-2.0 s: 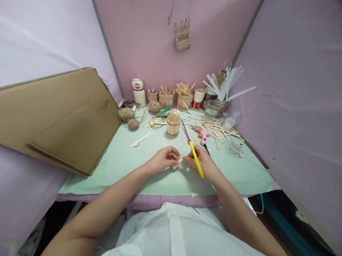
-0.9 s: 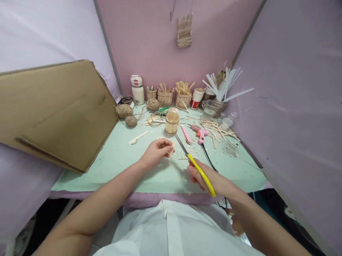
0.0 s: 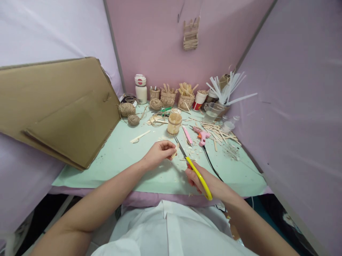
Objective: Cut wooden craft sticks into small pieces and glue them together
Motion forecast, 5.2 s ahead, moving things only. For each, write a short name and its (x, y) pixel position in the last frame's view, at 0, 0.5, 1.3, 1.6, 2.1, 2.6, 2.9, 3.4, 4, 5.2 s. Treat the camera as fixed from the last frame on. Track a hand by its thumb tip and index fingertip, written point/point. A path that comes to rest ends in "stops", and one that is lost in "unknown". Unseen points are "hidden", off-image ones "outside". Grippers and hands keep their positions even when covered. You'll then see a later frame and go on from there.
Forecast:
yellow and red handled scissors: (188, 159) (188, 159) (193, 164) (195, 168) (195, 170) (196, 171) (197, 172) (203, 148) (202, 142) (197, 162)
small wooden craft stick piece: (176, 149) (177, 149) (178, 151) (178, 152) (179, 154) (179, 155) (179, 157) (181, 159) (184, 156) (188, 147)
left hand: (179, 150)/(176, 150) (179, 150)/(176, 151) (180, 154)/(178, 154) (179, 156)/(178, 156) (179, 158)/(179, 157) (179, 159)/(179, 158) (179, 160)/(179, 159) (181, 160)/(181, 159) (186, 158)/(184, 160) (191, 149)/(188, 149)
right hand: (185, 169)/(191, 177) (185, 169)/(190, 175) (192, 172)/(199, 183) (194, 176)/(205, 190) (196, 179)/(207, 194) (197, 181)/(206, 192) (198, 182)/(206, 192) (188, 165)/(191, 161) (184, 153)/(193, 151) (191, 171)/(197, 178)

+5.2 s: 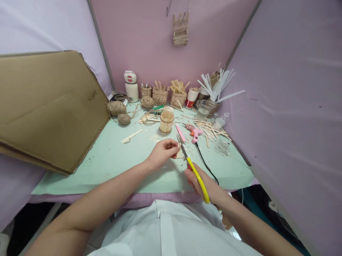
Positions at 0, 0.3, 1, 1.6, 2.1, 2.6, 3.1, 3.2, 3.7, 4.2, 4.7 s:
yellow and red handled scissors: (189, 160) (188, 160) (191, 164) (195, 169) (198, 163) (197, 164) (195, 165) (195, 165) (194, 166) (195, 166) (207, 143)
small wooden craft stick piece: (180, 146) (179, 146) (180, 149) (181, 153) (182, 154) (182, 150) (181, 151) (182, 151) (181, 151) (182, 153) (184, 154)
left hand: (183, 147)/(180, 148) (183, 148)/(180, 148) (183, 151)/(181, 151) (182, 156)/(183, 156) (184, 156)/(184, 156) (183, 152)/(183, 152) (184, 153)/(183, 154) (183, 153)/(183, 154) (184, 153)/(182, 155) (183, 155)/(183, 156) (185, 156)/(184, 155)
right hand: (183, 170)/(189, 175) (183, 169)/(189, 176) (186, 173)/(195, 180) (193, 180)/(200, 190) (196, 171)/(198, 181) (196, 173)/(204, 180) (195, 175)/(203, 181) (195, 175)/(203, 180) (194, 175)/(202, 182) (194, 176)/(203, 183) (190, 157)/(198, 154)

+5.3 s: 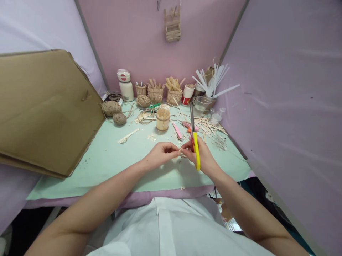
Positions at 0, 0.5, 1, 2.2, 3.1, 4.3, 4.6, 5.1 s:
yellow and red handled scissors: (194, 135) (188, 154) (183, 157) (182, 156) (183, 158) stops
small wooden craft stick piece: (180, 151) (174, 142) (173, 141) (172, 143) stops
left hand: (181, 152)/(180, 154) (176, 144)/(174, 145) (175, 145)/(173, 145) (176, 146)/(173, 146) stops
right hand: (180, 149)/(188, 143) (182, 164)/(189, 168) (179, 165)/(184, 170) (177, 165)/(184, 171) (177, 169)/(186, 173) (179, 166)/(186, 174) stops

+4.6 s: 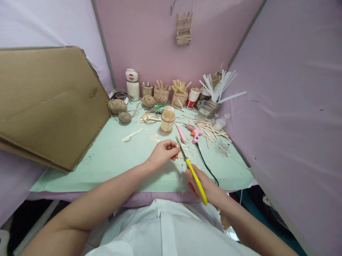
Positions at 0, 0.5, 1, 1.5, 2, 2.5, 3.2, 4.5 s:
yellow and red handled scissors: (188, 161) (188, 163) (191, 164) (193, 169) (198, 161) (195, 159) (192, 131) (166, 147)
small wooden craft stick piece: (177, 146) (178, 147) (178, 148) (179, 151) (179, 148) (177, 143) (176, 144) (155, 140)
left hand: (182, 149)/(179, 150) (182, 149)/(179, 150) (181, 152)/(179, 153) (181, 154)/(182, 158) (181, 149)/(181, 152) (178, 145)/(178, 146) (178, 146)/(176, 148) (158, 137)/(155, 140)
right hand: (184, 169)/(189, 178) (185, 169)/(189, 179) (187, 176)/(193, 182) (193, 180)/(200, 188) (196, 170)/(198, 179) (192, 168)/(198, 175) (177, 143)/(186, 140) (161, 155)/(171, 161)

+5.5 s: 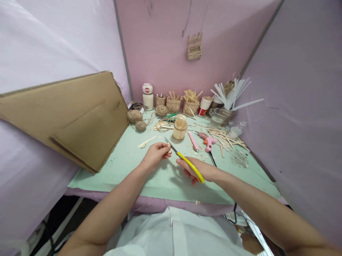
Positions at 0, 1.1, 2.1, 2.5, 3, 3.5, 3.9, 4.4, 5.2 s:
yellow and red handled scissors: (180, 155) (180, 155) (209, 139) (209, 140) (192, 148) (199, 160) (199, 160) (199, 161) (202, 164)
small wooden craft stick piece: (170, 149) (170, 150) (156, 135) (160, 138) (167, 142) (187, 145) (189, 147) (190, 149) (192, 151)
left hand: (173, 146)/(171, 148) (173, 147)/(171, 150) (161, 136)/(157, 134) (162, 137)/(158, 136) (168, 142)/(166, 141) (190, 147)/(188, 147) (192, 149)/(189, 150) (192, 150)/(190, 151) (194, 153)/(192, 153)
right hand: (174, 162)/(186, 171) (176, 161)/(188, 172) (206, 142)/(197, 151) (204, 143)/(197, 153) (190, 151)/(192, 159) (196, 166)/(200, 177) (196, 167)/(202, 180) (196, 167)/(202, 181) (200, 170)/(204, 181)

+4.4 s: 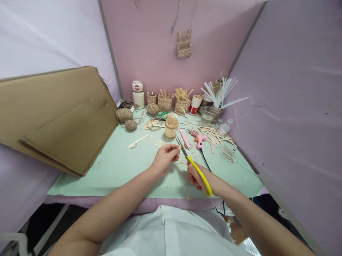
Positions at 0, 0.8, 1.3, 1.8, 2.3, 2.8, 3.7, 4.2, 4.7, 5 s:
yellow and red handled scissors: (189, 159) (192, 162) (195, 165) (196, 168) (199, 166) (197, 169) (199, 165) (196, 166) (205, 155) (208, 149)
small wooden craft stick piece: (180, 147) (182, 149) (183, 152) (183, 154) (182, 155) (182, 156) (182, 156) (181, 152) (184, 159) (187, 165)
left hand: (182, 148)/(181, 150) (184, 152)/(182, 151) (184, 153)/(183, 153) (184, 155)/(183, 156) (184, 156)/(183, 157) (184, 157)/(183, 159) (184, 158)/(182, 158) (184, 154)/(181, 153) (186, 161)/(185, 159) (187, 167)/(188, 166)
right hand: (186, 165)/(192, 178) (189, 168)/(194, 179) (194, 173)/(201, 184) (196, 177)/(204, 188) (198, 178)/(206, 185) (196, 180)/(204, 186) (197, 177)/(207, 184) (195, 177)/(203, 186) (195, 170)/(200, 170) (190, 163)/(196, 160)

